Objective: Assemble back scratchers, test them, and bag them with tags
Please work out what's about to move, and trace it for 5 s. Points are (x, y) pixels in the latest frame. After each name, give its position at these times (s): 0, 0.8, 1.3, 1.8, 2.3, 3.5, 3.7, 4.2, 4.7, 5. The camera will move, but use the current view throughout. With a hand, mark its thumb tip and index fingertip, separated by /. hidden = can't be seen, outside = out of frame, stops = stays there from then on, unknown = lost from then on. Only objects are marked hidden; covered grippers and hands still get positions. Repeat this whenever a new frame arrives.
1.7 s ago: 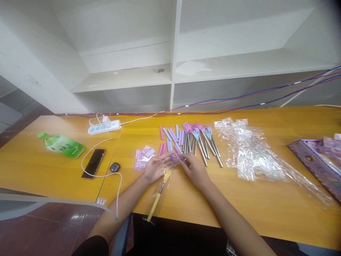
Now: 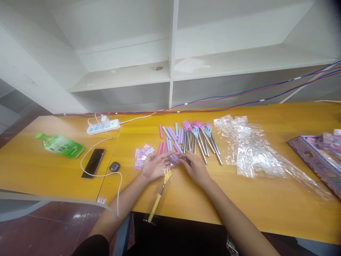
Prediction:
yellow back scratcher in clear bag: (159, 194) (160, 194) (161, 194) (163, 196) (166, 191) (164, 189) (164, 189) (165, 192) (168, 195) (168, 192)
left hand: (158, 153)/(175, 152) (163, 156)/(175, 152) (162, 156)/(173, 151) (168, 160)/(175, 151) (174, 161)/(175, 161) (170, 159)/(169, 151) (170, 159)/(171, 154) (170, 161)/(167, 163) (172, 161)/(165, 165) (169, 160)/(166, 161)
right hand: (180, 159)/(179, 159) (179, 162)/(174, 159) (178, 166)/(170, 160) (179, 158)/(178, 160) (180, 160)/(176, 159) (175, 163)/(175, 162) (173, 164)/(174, 165) (173, 164)/(177, 168) (174, 161)/(177, 166) (177, 160)/(176, 164)

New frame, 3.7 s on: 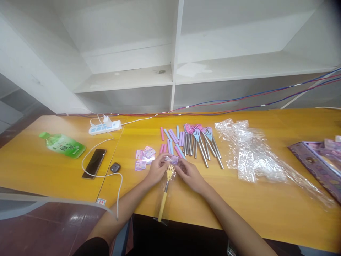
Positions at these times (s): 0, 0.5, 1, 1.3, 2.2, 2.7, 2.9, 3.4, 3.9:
yellow back scratcher in clear bag: (166, 191) (166, 194) (169, 197) (170, 194) (200, 173) (258, 171) (284, 170) outside outside
small pink-purple tag: (172, 159) (174, 162) (175, 163) (174, 161) (188, 152) (247, 147) (274, 145) outside outside
left hand: (171, 161)/(172, 156) (171, 163)/(168, 165) (173, 163)/(166, 167) (170, 162)/(167, 163) (162, 156)/(163, 154) (169, 160)/(172, 161) (169, 161)/(172, 162) (170, 167)/(174, 170) (171, 163)/(175, 158)
right hand: (175, 166)/(175, 167) (174, 166)/(178, 170) (175, 163)/(178, 168) (178, 162)/(177, 166) (206, 183)/(204, 177) unknown

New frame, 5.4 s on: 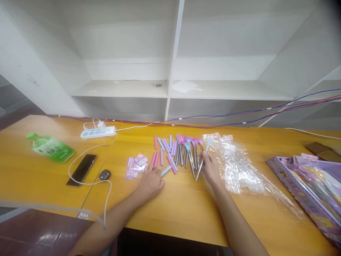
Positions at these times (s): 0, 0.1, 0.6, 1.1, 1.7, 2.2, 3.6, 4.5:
blue-claw telescopic back scratcher: (202, 162) (197, 160) (191, 159) (191, 159) (188, 161) (180, 167) (170, 183) (164, 190)
light blue handle grip: (166, 171) (168, 172) (167, 167) (166, 166) (166, 168) (159, 167) (158, 181) (152, 186)
left hand: (161, 178)/(161, 178) (163, 175)/(162, 178) (162, 170)/(165, 169) (161, 169)/(164, 166) (160, 170)/(163, 166) (158, 168)/(161, 168) (153, 165)/(157, 175) (153, 172)/(152, 179)
right hand: (203, 151)/(199, 157) (200, 152)/(196, 158) (198, 153)/(194, 157) (197, 154)/(193, 159) (191, 157)/(187, 161) (198, 152)/(197, 157) (185, 164)/(179, 168) (171, 183)/(179, 190)

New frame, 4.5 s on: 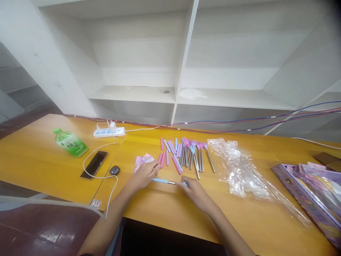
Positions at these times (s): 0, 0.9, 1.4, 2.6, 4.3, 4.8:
blue-claw telescopic back scratcher: (172, 183) (172, 166) (199, 173) (191, 169) (195, 166) (214, 177)
light blue handle grip: (160, 181) (128, 162) (132, 168) (163, 167) hidden (139, 165)
left hand: (161, 168)/(160, 175) (146, 168)/(148, 169) (135, 169)/(130, 170) (158, 161)/(161, 163) (148, 158)/(144, 162) (137, 162)/(133, 165)
right hand: (177, 180)/(184, 187) (208, 168)/(206, 172) (252, 173)/(261, 182) (213, 169)/(215, 171) (238, 170)/(237, 173) unknown

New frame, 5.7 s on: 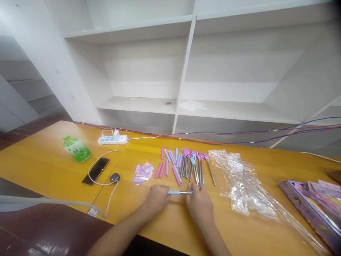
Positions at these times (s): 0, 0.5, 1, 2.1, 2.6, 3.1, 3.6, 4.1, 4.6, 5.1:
blue-claw telescopic back scratcher: (181, 193) (174, 201) (174, 208) (208, 205) (214, 215) (195, 204) (174, 204) (175, 205) (179, 201) (179, 202)
light blue handle grip: (174, 193) (165, 201) hidden (132, 184) (131, 191) (139, 195) (164, 202) (165, 204) stops
empty clear plastic bag: hidden hidden hidden hidden hidden hidden hidden hidden (250, 199) (253, 205)
left hand: (161, 191)/(162, 194) (158, 201)/(158, 203) (167, 209)/(167, 210) (129, 178)/(126, 184) (128, 187)/(124, 193) (134, 188)/(128, 198) (156, 202)/(156, 208) (161, 204)/(159, 208) (164, 202)/(164, 206) (164, 203)/(163, 207)
right hand: (198, 188)/(198, 192) (185, 202)/(184, 203) (179, 205)/(178, 211) unknown

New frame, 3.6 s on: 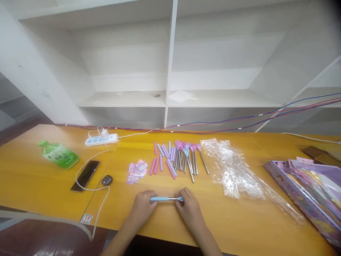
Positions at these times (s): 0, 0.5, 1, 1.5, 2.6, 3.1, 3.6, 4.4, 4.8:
blue-claw telescopic back scratcher: (169, 199) (171, 200) (174, 196) (174, 197) (166, 180) (234, 203) (229, 199) (165, 161) (176, 162)
light blue handle grip: (159, 199) (161, 200) (162, 198) (163, 199) (164, 191) (213, 197) (210, 196) (162, 169) (167, 169)
empty clear plastic bag: hidden hidden (239, 184) (242, 189) (259, 205) (292, 214) (328, 223) (172, 174) (171, 179)
left hand: (152, 200)/(153, 206) (157, 201)/(155, 206) (159, 199)/(160, 203) (160, 200)/(159, 203) (166, 196)/(170, 197) (212, 203)/(213, 203) (208, 201)/(207, 201) (162, 171)/(169, 176) (165, 171)/(168, 179)
right hand: (178, 198)/(178, 202) (179, 195)/(180, 201) (223, 183)/(234, 181) (235, 187)/(237, 189) (241, 175)/(250, 181) unknown

